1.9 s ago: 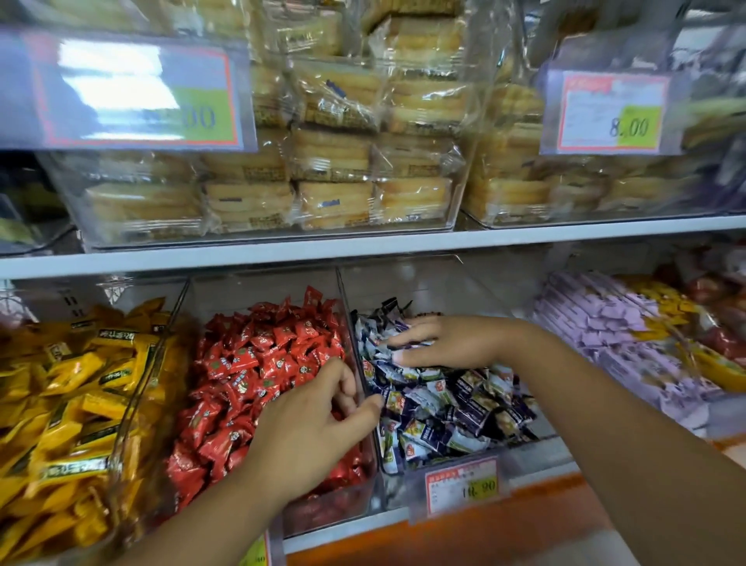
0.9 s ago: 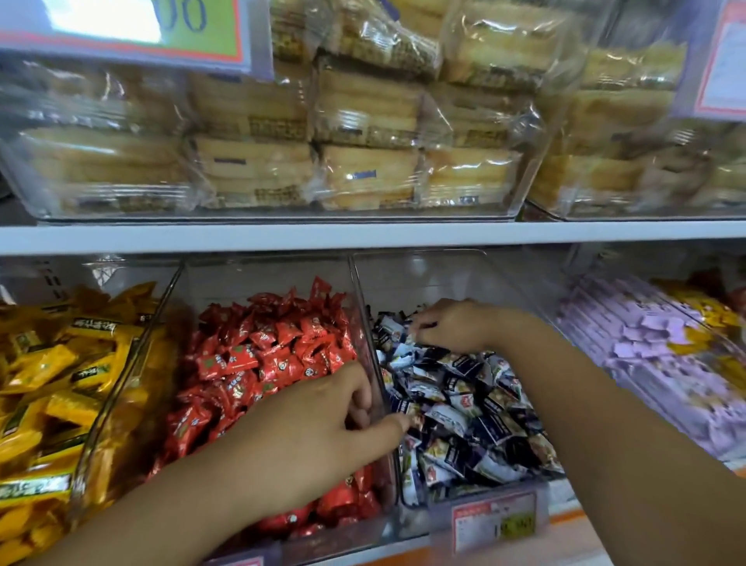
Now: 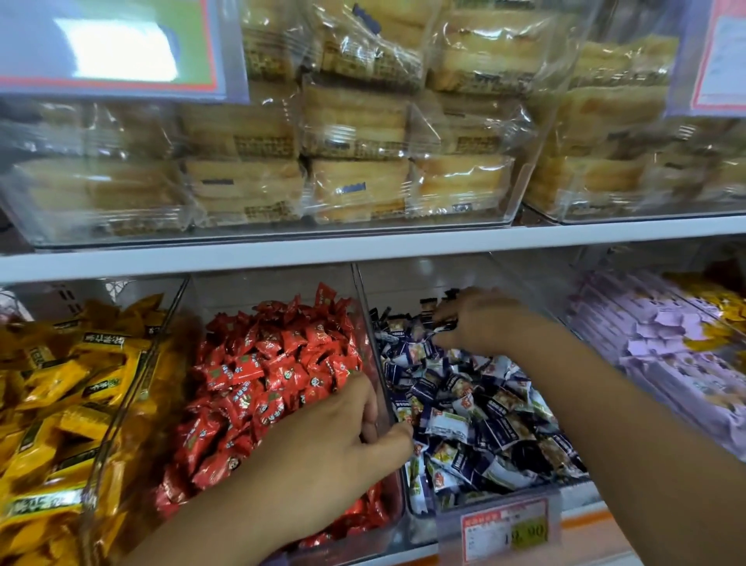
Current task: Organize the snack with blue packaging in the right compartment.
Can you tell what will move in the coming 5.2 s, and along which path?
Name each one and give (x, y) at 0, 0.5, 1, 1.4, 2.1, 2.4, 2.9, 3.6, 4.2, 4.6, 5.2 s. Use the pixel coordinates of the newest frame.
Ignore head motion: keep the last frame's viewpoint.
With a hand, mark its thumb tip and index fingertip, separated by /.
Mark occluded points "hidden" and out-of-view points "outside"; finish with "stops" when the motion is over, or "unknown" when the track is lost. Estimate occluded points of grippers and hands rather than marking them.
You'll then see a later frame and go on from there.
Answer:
pile of blue-and-white wrapped snacks: (466, 408) (458, 407) (474, 411) (473, 413) (461, 392) (466, 403) (465, 382) (457, 403) (462, 395) (455, 398) (451, 390)
red wrapped candy: hidden (427, 382) (427, 382) (426, 358) hidden hidden hidden hidden hidden hidden hidden
left hand: (420, 420)/(385, 425) (419, 422)/(385, 428) (420, 423)/(383, 428) (424, 424)/(386, 428) (422, 429)/(383, 426) (425, 484)/(385, 437) (440, 511)/(382, 449) (433, 494)/(381, 447) (434, 497)/(382, 450) (431, 497)/(381, 442) (435, 488)/(380, 445)
right hand: (428, 338)/(426, 311) (411, 348)/(408, 319) (425, 378)/(404, 367) (419, 362)/(422, 353) (422, 480)/(380, 392) (411, 363)/(411, 325) (405, 456)/(384, 421) (397, 382)/(388, 346) (488, 397)/(475, 309) (423, 362)/(417, 300) (447, 445)/(461, 340)

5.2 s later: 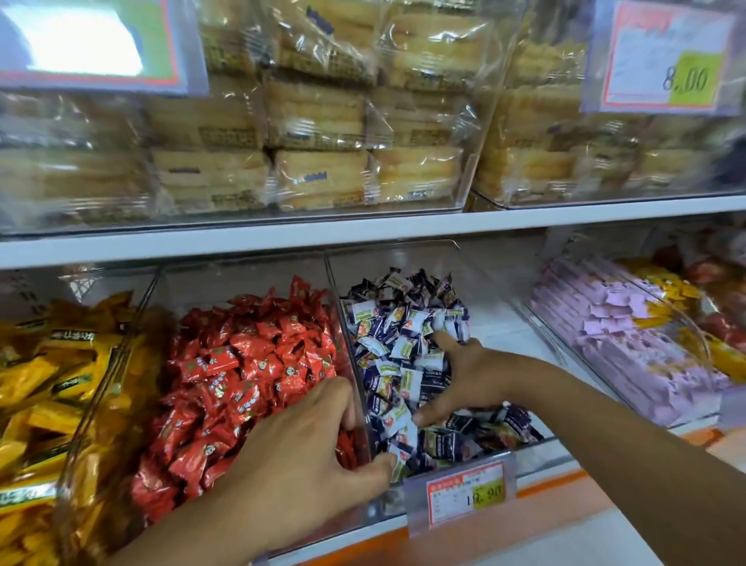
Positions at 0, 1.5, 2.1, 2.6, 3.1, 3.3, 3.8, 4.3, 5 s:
red wrapped candy: hidden hidden hidden (422, 342) (422, 342) (422, 342) (422, 342) (437, 349) (449, 336)
right hand: (417, 423)/(430, 326) (449, 330)/(451, 328) (422, 372)/(432, 334) (425, 317)/(451, 275) (457, 316)/(440, 309) (470, 343)/(446, 329) (443, 348)/(444, 341) (428, 368)/(413, 335) (430, 337)/(420, 339)

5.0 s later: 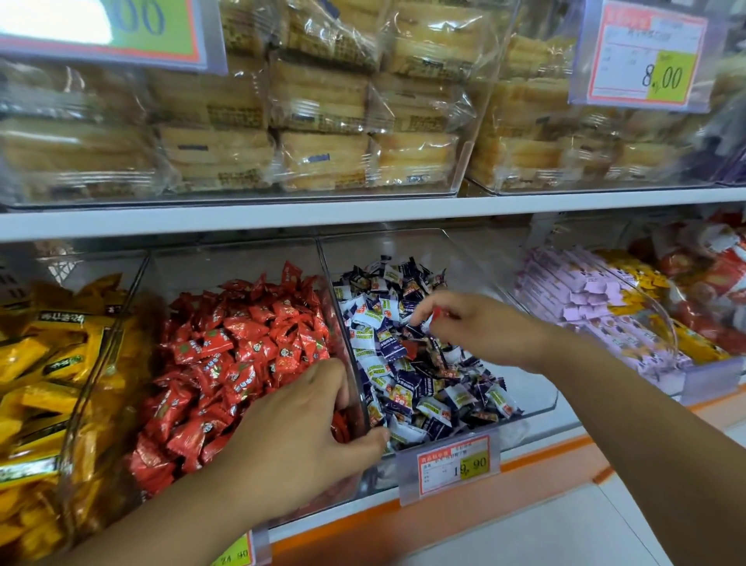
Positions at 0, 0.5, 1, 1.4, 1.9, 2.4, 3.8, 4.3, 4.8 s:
pile of blue-and-white wrapped snacks: (414, 359) (414, 359) (414, 359) (414, 359) (406, 356) (408, 359) (416, 358) (412, 362) (403, 377)
red wrapped candy: (442, 314) (440, 324) (433, 307) (292, 271) hidden hidden hidden hidden hidden
red wrapped candy: (409, 349) (409, 349) (416, 333) (275, 276) hidden hidden hidden hidden hidden
right hand: (420, 320)/(410, 323) (415, 350)/(408, 327) (409, 315)/(413, 323) (280, 278)/(269, 260) (420, 321)/(420, 290) (423, 315)/(414, 298) (421, 314)/(419, 258) (439, 321)/(423, 303) (434, 340)/(421, 296)

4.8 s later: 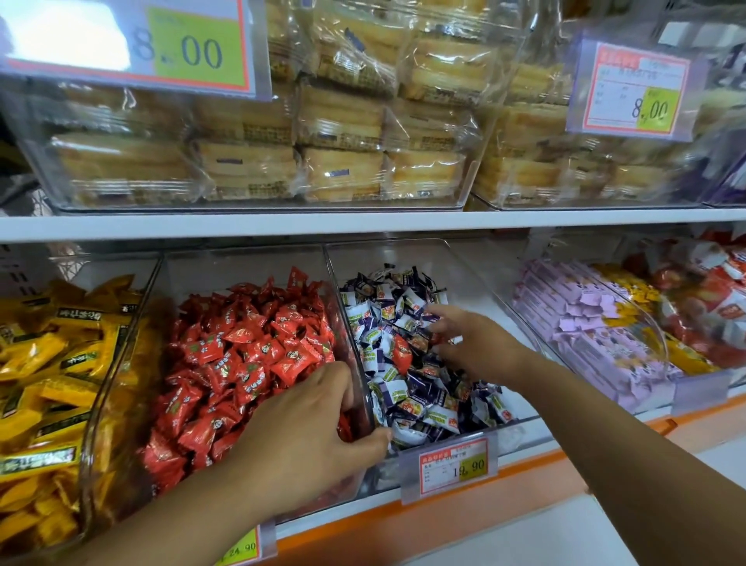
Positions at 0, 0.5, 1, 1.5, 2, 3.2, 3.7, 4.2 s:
red wrapped candy: (401, 354) (401, 354) (312, 300) hidden hidden hidden hidden hidden
red wrapped candy: hidden (440, 324) (351, 290) (342, 333) hidden hidden hidden hidden
left hand: (395, 427)/(349, 405) (394, 424)/(346, 404) (391, 430)/(346, 404) (391, 427)/(344, 404) (392, 431)/(346, 408) (378, 388)/(378, 331) (372, 391)/(378, 333) (374, 394)/(380, 330)
right hand: (434, 346)/(422, 303) (406, 332)/(398, 321) (327, 301)/(308, 269) (352, 313)/(335, 286) (414, 380)/(396, 364) (412, 375)/(386, 320) (426, 360)/(408, 321) (396, 361)/(387, 319)

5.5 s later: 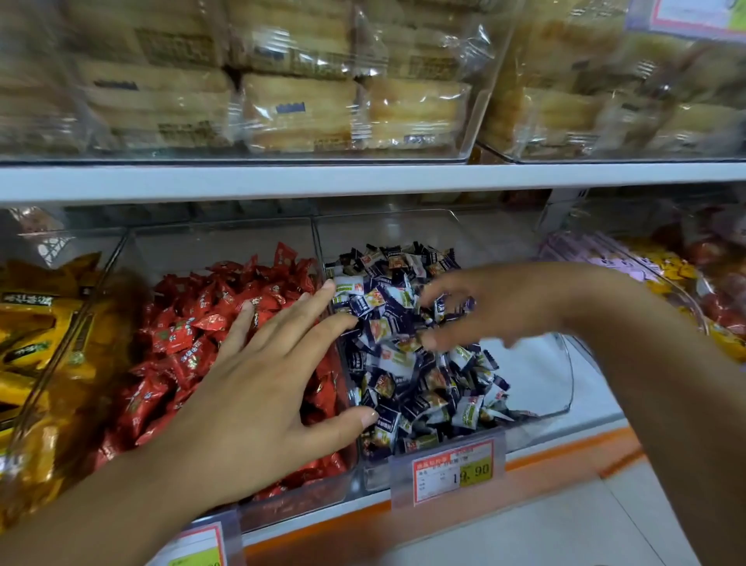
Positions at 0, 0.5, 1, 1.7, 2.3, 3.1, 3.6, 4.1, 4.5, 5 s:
left hand: (373, 411)/(358, 297) (373, 416)/(357, 296) (371, 413)/(358, 297) (377, 419)/(362, 309) (376, 412)/(361, 330) (376, 411)/(362, 335) (372, 436)/(359, 325) (375, 438)/(362, 327) (381, 403)/(366, 317) (377, 386)/(370, 322)
right hand: (420, 347)/(408, 298) (427, 426)/(414, 346) (395, 316)/(396, 255) (409, 366)/(386, 320) (411, 380)/(385, 355) (409, 364)/(386, 359) (451, 401)/(387, 394) (410, 360)/(378, 326) (349, 336)/(338, 290) (345, 280)/(343, 255)

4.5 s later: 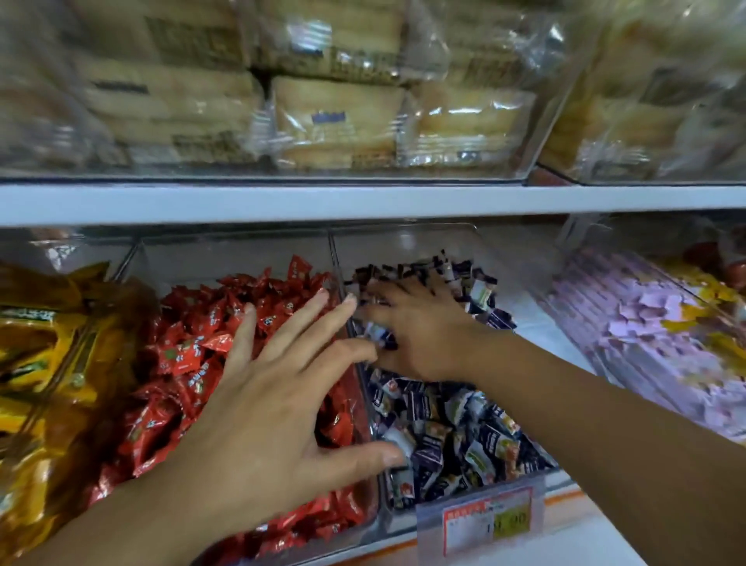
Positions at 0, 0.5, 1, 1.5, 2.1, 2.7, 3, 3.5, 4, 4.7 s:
pile of blue-and-white wrapped snacks: (445, 391) (447, 389) (448, 385) (443, 393) (434, 395) (449, 397) (439, 398) (453, 397) (449, 388) (435, 376)
left hand: (407, 447)/(389, 344) (406, 431)/(394, 351) (390, 426)/(383, 336) (392, 428)/(390, 347) (403, 427)/(389, 310) (402, 430)/(397, 321) (395, 430)/(389, 334) (397, 426)/(388, 333) (393, 428)/(390, 341) (394, 426)/(388, 340)
right hand: (366, 358)/(354, 308) (362, 298)/(360, 270) (385, 376)/(375, 338) (372, 324)/(384, 285) (385, 300)/(406, 267) (403, 328)/(392, 313) (342, 320)/(331, 280) (424, 370)/(396, 300) (394, 343)/(388, 281) (397, 401)/(396, 303)

